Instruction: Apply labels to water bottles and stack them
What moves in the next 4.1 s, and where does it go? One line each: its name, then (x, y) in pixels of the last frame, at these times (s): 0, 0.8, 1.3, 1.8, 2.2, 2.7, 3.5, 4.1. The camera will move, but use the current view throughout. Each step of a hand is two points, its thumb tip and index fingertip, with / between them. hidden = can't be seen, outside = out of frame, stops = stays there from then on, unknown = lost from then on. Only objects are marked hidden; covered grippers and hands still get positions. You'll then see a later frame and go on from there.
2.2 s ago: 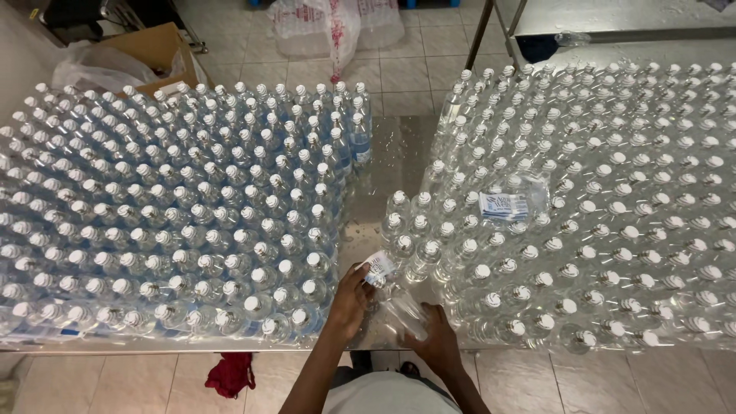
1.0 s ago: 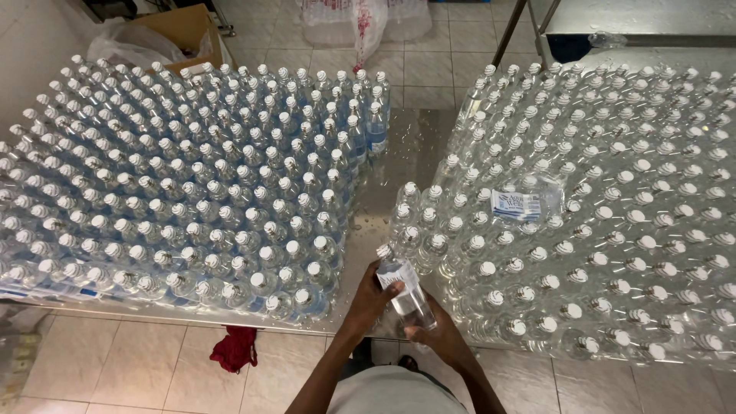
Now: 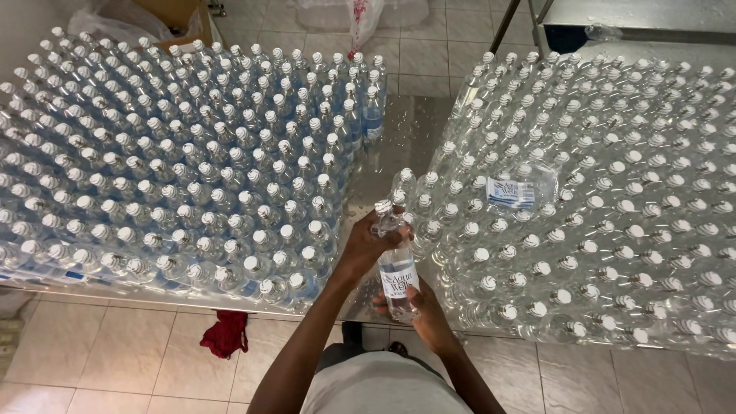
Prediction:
clear water bottle with white cap: (396, 265) (389, 251) (389, 245) (389, 241) (370, 170) (382, 137) (379, 123) (372, 131)
blue and white label sleeve: (398, 277) (393, 277) (392, 275) (391, 270) (371, 195) (378, 150) (380, 140) (371, 144)
blue and white label sleeve: hidden hidden hidden hidden hidden hidden (509, 190) (411, 234)
left hand: (404, 233)/(403, 212) (397, 224)/(395, 204) (399, 230)/(400, 208) (391, 228)/(398, 202) (379, 167)/(377, 137) (392, 140)/(386, 113) (379, 136)/(380, 102) (409, 240)/(407, 228)
right hand: (408, 289)/(389, 277) (389, 282)/(382, 262) (383, 284)/(380, 262) (380, 278)/(381, 258) (396, 276)/(389, 255) (456, 296)/(458, 285) (525, 189)/(528, 190) (413, 250)/(410, 242)

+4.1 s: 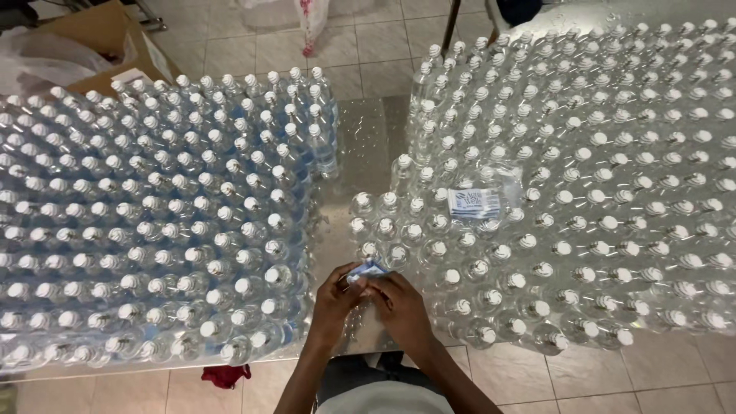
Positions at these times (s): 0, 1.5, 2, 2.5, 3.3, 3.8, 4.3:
clear water bottle with white cap: (397, 260) (357, 311) (357, 300) (337, 314) (332, 291) (311, 227) (319, 166)
blue and white label sleeve: (366, 273) (326, 277) (344, 279) (335, 318) (337, 326) (313, 247) (323, 178)
left hand: (362, 281)/(361, 264) (319, 270)/(323, 269) (332, 281)/(329, 260) (332, 284)/(331, 243) (316, 256)/(328, 239) (313, 206)/(310, 185) (324, 151)/(314, 142)
right hand: (369, 291)/(365, 282) (356, 333)/(369, 296) (346, 320)/(370, 278) (332, 340)/(353, 268) (329, 333)/(331, 308) (364, 328)/(387, 278) (479, 206)/(486, 201)

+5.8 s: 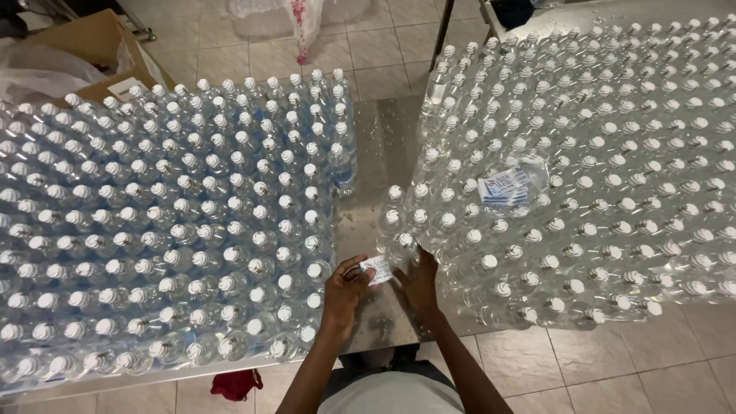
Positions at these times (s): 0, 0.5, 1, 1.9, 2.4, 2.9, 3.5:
clear water bottle with white cap: (404, 253) (403, 286) (402, 284) (385, 293) (377, 276) (370, 269) (350, 194)
blue and white label sleeve: (376, 270) (365, 261) (381, 257) (386, 304) (378, 300) (374, 297) (355, 207)
left hand: (372, 273)/(366, 257) (358, 251)/(360, 248) (372, 255)/(371, 255) (388, 272)/(379, 258) (377, 255)/(368, 232) (374, 253)/(364, 236) (363, 192)/(350, 166)
right hand: (392, 267)/(418, 243) (395, 306)/(418, 271) (401, 311)/(416, 278) (395, 319)/(390, 266) (369, 308)/(370, 272) (368, 302)/(365, 278) (431, 360)/(434, 348)

